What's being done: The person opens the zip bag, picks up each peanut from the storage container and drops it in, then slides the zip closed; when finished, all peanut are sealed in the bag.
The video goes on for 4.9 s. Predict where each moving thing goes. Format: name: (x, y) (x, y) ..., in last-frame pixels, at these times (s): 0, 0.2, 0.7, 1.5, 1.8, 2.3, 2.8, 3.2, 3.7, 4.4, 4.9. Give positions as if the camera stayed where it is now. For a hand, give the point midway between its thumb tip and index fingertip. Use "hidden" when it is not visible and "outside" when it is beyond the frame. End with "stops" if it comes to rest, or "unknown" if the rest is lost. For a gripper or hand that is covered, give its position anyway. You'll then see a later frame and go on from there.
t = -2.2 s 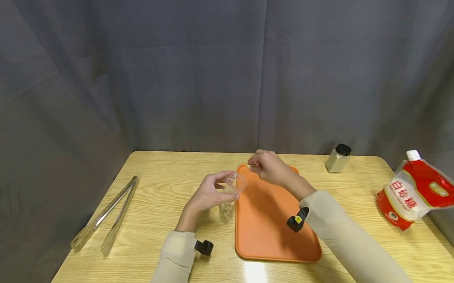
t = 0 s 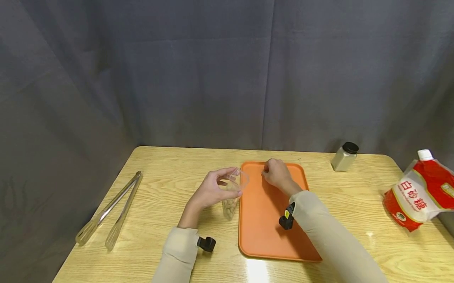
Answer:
clear zip bag with peanuts: (232, 194) (232, 193) (233, 195) (231, 196) (231, 196) (236, 184) (257, 193) (267, 191) (262, 195) stops
peanut: hidden hidden (250, 164) (238, 172) hidden hidden hidden hidden hidden hidden hidden
left hand: (240, 178) (240, 178) (241, 178) (240, 178) (240, 177) (236, 164) (242, 171) (249, 173) (256, 178) (255, 178) (252, 175)
right hand: (263, 172) (263, 171) (249, 166) (237, 172) (240, 181) (248, 173) (278, 175) (287, 174) (266, 176) stops

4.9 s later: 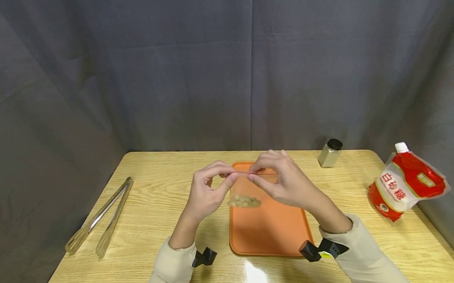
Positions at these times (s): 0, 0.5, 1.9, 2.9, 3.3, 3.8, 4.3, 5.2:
clear zip bag with peanuts: (248, 190) (247, 190) (246, 189) (248, 192) (248, 194) (255, 193) (253, 191) (210, 212)
left hand: (238, 174) (237, 172) (234, 171) (239, 173) (242, 175) (241, 174) (235, 172) (196, 189)
right hand: (249, 176) (253, 175) (262, 175) (249, 173) (244, 179) (270, 180) (274, 178) (224, 189)

